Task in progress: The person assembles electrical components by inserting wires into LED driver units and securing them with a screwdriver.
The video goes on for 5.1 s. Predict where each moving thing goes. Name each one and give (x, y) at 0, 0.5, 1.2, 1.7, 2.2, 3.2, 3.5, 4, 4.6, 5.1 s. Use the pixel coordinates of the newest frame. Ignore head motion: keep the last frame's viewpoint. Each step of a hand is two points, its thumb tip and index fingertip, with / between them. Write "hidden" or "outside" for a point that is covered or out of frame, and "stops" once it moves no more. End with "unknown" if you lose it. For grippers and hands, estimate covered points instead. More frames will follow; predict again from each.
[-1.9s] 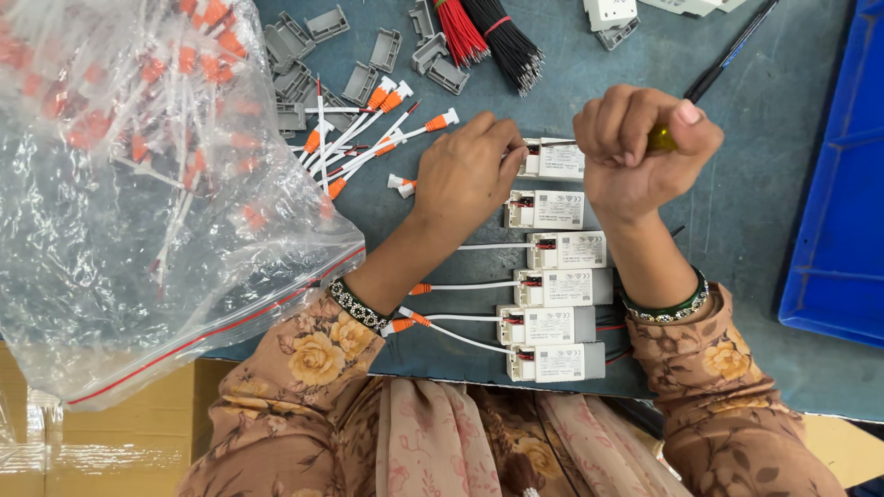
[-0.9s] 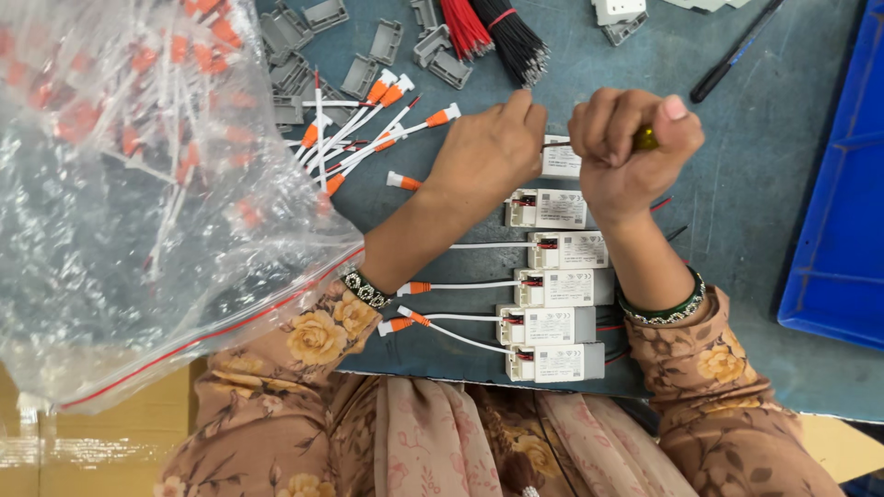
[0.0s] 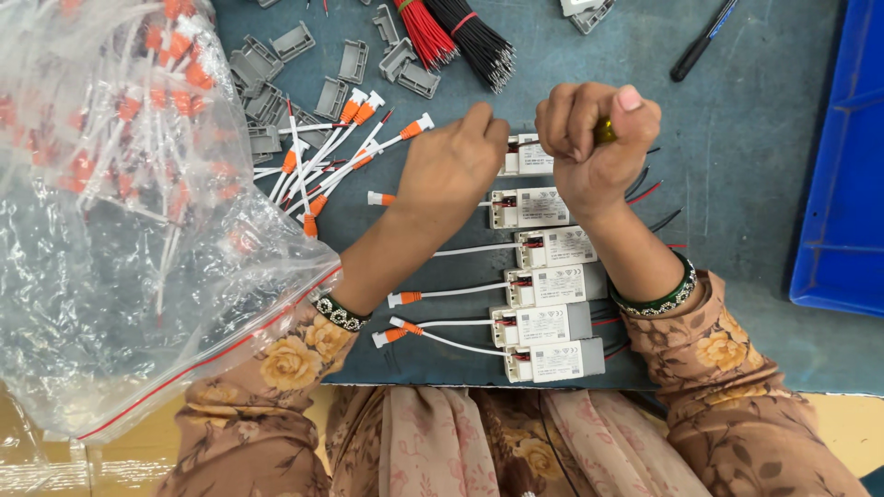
yellow-handled screwdriver: (604, 131) (611, 130) (622, 137) (677, 123) (586, 169) (672, 130) stops
white LED driver: (533, 156) (533, 156) (533, 156) (561, 170) (545, 181) (522, 160) stops
white LED driver: (559, 247) (559, 247) (559, 247) (559, 247) (559, 247) (559, 247) (559, 247) (559, 247) (559, 247) (555, 219)
white LED driver: (555, 284) (555, 284) (555, 284) (555, 284) (555, 284) (555, 284) (555, 284) (555, 284) (555, 284) (523, 249)
white LED driver: (541, 324) (541, 324) (541, 324) (541, 324) (541, 324) (541, 324) (541, 324) (541, 324) (541, 324) (521, 282)
white LED driver: (554, 360) (554, 360) (554, 360) (554, 360) (554, 360) (554, 360) (554, 360) (554, 360) (554, 360) (519, 331)
clear zip bag of connector cables: (138, 214) (138, 214) (138, 214) (138, 214) (138, 214) (138, 214) (103, 167) (210, 365) stops
white cable with orange connector: hidden hidden (384, 182) (405, 159) (397, 145) (369, 328) stops
bunch of grey plastic caps: (264, 94) (264, 94) (264, 94) (264, 94) (264, 94) (264, 94) (264, 94) (358, 111) (261, 91) (366, 404)
left hand: (495, 146)/(491, 143) (500, 157)/(493, 149) (485, 164)/(498, 150) (502, 174)/(510, 160) (491, 178)/(493, 171) (422, 84)/(393, 27) outside (417, 81)/(415, 46) (234, 4)/(275, 4) (407, 233)/(435, 235)
right hand: (634, 90)/(592, 153) (639, 90)/(595, 158) (652, 101)/(602, 166) (626, 119)/(608, 132) (556, 182)/(548, 151) (603, 230)/(595, 192) (618, 202)/(614, 177) (597, 207)/(595, 189) (584, 271)/(590, 223) (512, 327)/(508, 255)

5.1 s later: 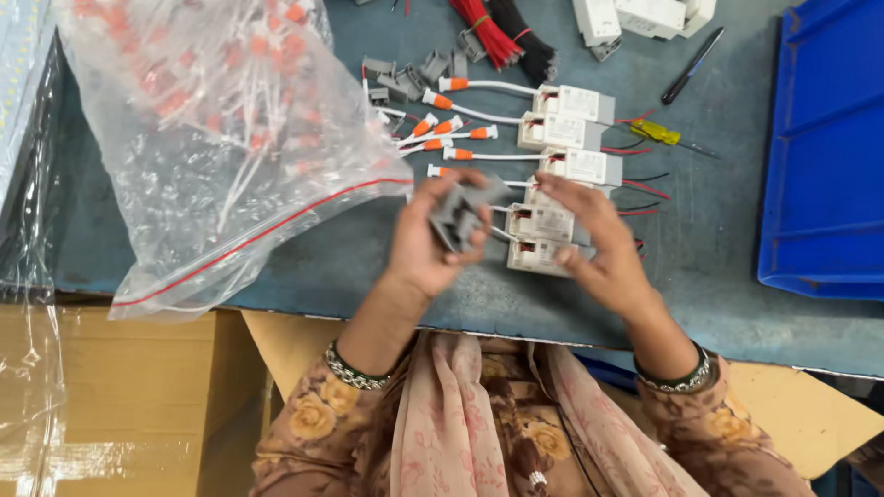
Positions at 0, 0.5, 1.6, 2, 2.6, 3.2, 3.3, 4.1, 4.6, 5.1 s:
bunch of grey plastic caps: (460, 217) (473, 277) hidden hidden hidden (399, 281) (402, 286) (461, 273) hidden hidden
grey plastic cap: hidden hidden hidden hidden hidden hidden (500, 250) (523, 261) (528, 229) (517, 220)
left hand: (441, 174)/(468, 178) (495, 245)/(510, 248) (494, 261)/(488, 254) (496, 263)/(492, 251) (501, 262)/(497, 246) (488, 247)/(500, 230) (482, 245)/(503, 229) (502, 253)/(517, 254) (490, 222)/(483, 215) (480, 218)/(481, 215)
right hand: (537, 260)/(538, 192) (542, 261)/(538, 245) (529, 288)/(528, 253) (526, 284)/(527, 252) (582, 175)/(570, 234) (536, 237)/(531, 250) (501, 262)/(503, 244) (520, 285)/(532, 252) (524, 258)/(532, 208) (514, 246)/(519, 201)

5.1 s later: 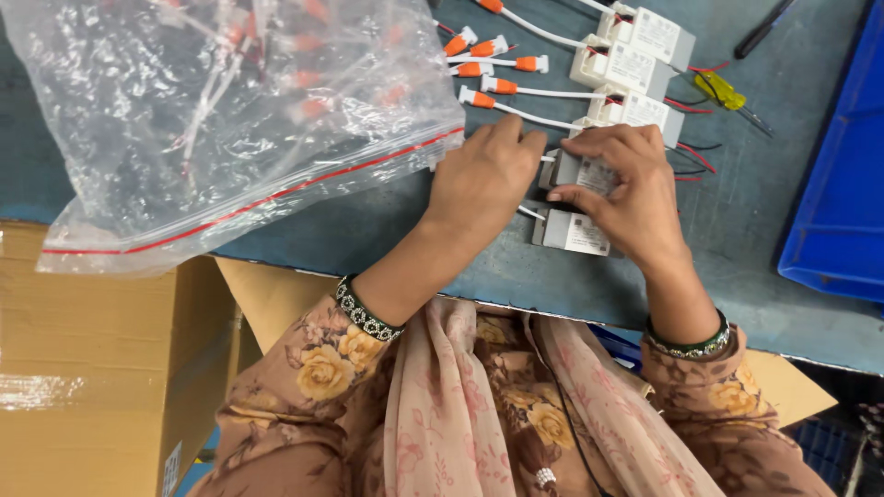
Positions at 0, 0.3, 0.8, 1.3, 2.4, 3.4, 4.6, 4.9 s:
white LED driver: (619, 144) (619, 144) (619, 144) (619, 144) (619, 144) (619, 144) (611, 120) (617, 118)
grey plastic cap: hidden hidden hidden hidden (551, 147) (620, 162) (602, 116) (602, 113)
left hand: (518, 159)/(522, 156) (533, 172)/(523, 167) (537, 166)/(524, 164) (534, 166)/(524, 161) (539, 170)/(554, 165) (605, 153)/(607, 150) (564, 92)/(560, 88) (567, 100)/(565, 91)
right hand: (554, 201)/(574, 147) (614, 167)/(636, 130) (673, 71)/(641, 139) (683, 52)/(646, 132) (563, 182)/(570, 159) (604, 182)/(637, 146) (603, 141)/(610, 87) (601, 134)/(611, 76)

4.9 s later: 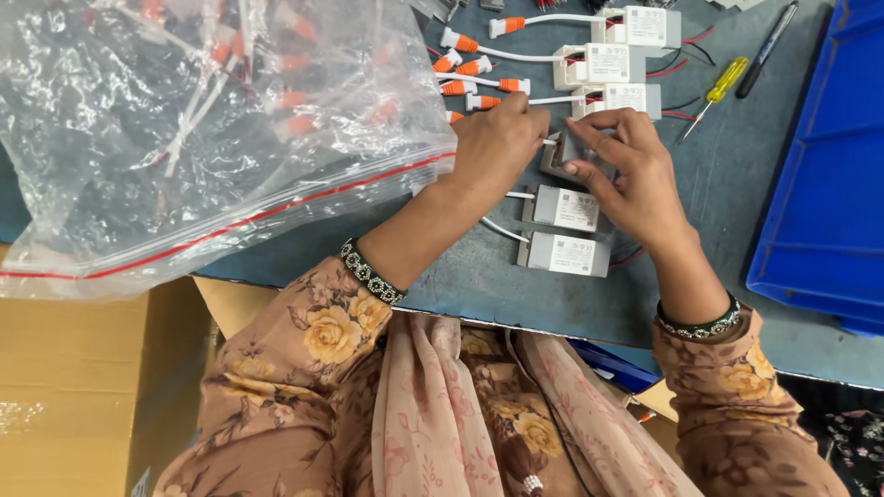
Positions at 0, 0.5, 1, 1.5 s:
white LED driver: (580, 156) (589, 155) (581, 180) (587, 162)
bunch of grey plastic caps: hidden hidden (504, 120) (506, 140)
grey plastic cap: (565, 153) (567, 150) (549, 173) hidden
left hand: (535, 141)/(533, 134) (539, 142)/(538, 135) (526, 69)/(533, 71) (529, 63)/(557, 92)
right hand: (567, 171)/(570, 121) (589, 154)/(600, 110) (597, 60)/(588, 131) (542, 154)/(537, 119)

